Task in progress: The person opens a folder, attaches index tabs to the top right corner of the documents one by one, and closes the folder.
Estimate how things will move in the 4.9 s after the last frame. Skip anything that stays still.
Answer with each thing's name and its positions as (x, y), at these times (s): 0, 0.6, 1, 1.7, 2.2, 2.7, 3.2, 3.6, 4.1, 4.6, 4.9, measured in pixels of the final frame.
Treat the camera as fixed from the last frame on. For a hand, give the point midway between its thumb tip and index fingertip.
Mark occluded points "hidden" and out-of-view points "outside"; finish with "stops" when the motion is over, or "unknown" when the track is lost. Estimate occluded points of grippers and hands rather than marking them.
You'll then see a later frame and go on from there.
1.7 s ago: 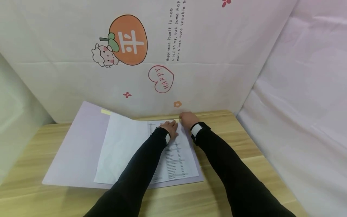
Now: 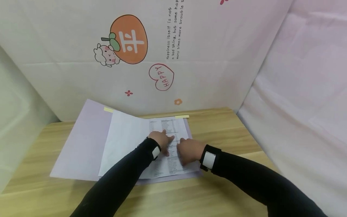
yellow index tab: (182, 117) (182, 117) (182, 117) (182, 117) (182, 117) (182, 117) (182, 117) (175, 109) (180, 110) (180, 111) (174, 112)
left hand: (175, 146) (172, 172) (171, 177) (171, 177) (165, 172) (163, 154) (164, 153) (163, 153) (162, 153) (190, 140) (182, 144)
right hand: (184, 158) (186, 159) (186, 159) (184, 168) (188, 171) (187, 166) (192, 145) (189, 139) (188, 149) unknown

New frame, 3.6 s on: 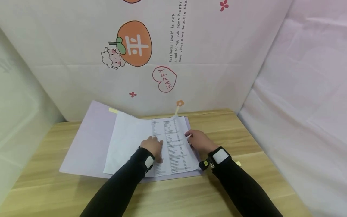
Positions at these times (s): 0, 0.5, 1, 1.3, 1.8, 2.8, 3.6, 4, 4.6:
yellow index tab: (177, 110) (181, 111) (182, 112) (176, 113) (146, 117) (130, 111) (116, 109) (114, 112) (114, 111)
printed white document page: (173, 146) (172, 146) (174, 155) (172, 155) (167, 141) (144, 145) (132, 144) stops
left hand: (165, 152) (164, 152) (191, 140) (183, 144) (168, 148) (138, 146) (119, 150) (121, 150) (149, 160)
right hand: (190, 139) (189, 149) unknown

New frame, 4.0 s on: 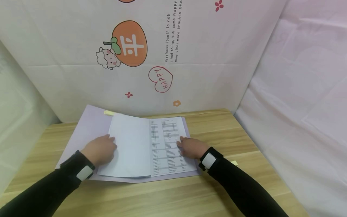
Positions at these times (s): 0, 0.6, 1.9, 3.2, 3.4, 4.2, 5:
left hand: (117, 151) (145, 161) (163, 181) (165, 189) stops
right hand: (181, 148) (181, 148) (159, 160) (151, 129) (151, 136) (150, 146) (155, 142)

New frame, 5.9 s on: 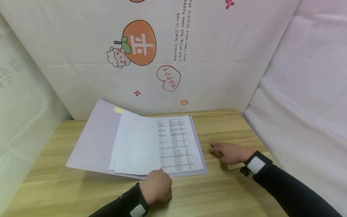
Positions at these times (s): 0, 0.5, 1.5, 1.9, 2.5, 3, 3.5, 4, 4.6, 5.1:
pad of yellow index tabs: (235, 166) (235, 168) (223, 151) (211, 145) (183, 144) (168, 148) (168, 149) (170, 151) stops
left hand: (168, 193) (168, 193) (169, 191) (169, 187) (176, 163) (176, 149) (175, 151) stops
right hand: (218, 156) (240, 170) (229, 154) (218, 150) (189, 148) (173, 152) (174, 154) (176, 153) stops

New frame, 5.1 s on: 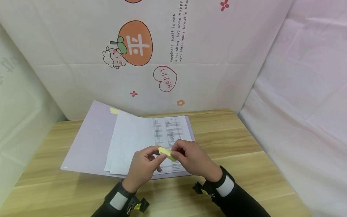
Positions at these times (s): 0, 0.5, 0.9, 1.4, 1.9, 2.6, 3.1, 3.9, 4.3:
pad of yellow index tabs: (166, 153) (165, 154) (148, 150) (161, 176) (165, 198) (171, 198) (216, 186) (227, 166) (227, 166)
yellow index tab: hidden (167, 151) (175, 147) (188, 143) (194, 144) (199, 143) (199, 142) (203, 140) (203, 139)
left hand: (171, 153) (166, 150) (149, 143) (160, 178) (161, 204) (166, 216) (211, 207) (225, 187) (223, 185)
right hand: (175, 154) (176, 154) (185, 151) (197, 147) (204, 148) (208, 146) (209, 145) (213, 143) (213, 142)

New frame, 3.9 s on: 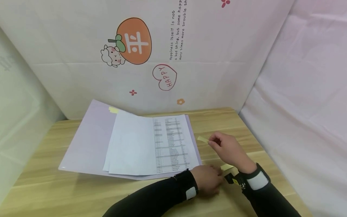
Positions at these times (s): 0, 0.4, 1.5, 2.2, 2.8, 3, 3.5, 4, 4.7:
yellow index tab: (203, 140) (203, 139) (183, 140) (177, 149) (191, 122) (191, 117) (184, 114) stops
left hand: (225, 187) (223, 186) (182, 137) (171, 151) (177, 141) (182, 135) (185, 131) stops
right hand: (213, 143) (213, 142) (192, 144) (178, 152) (191, 124) (192, 119) (187, 116) stops

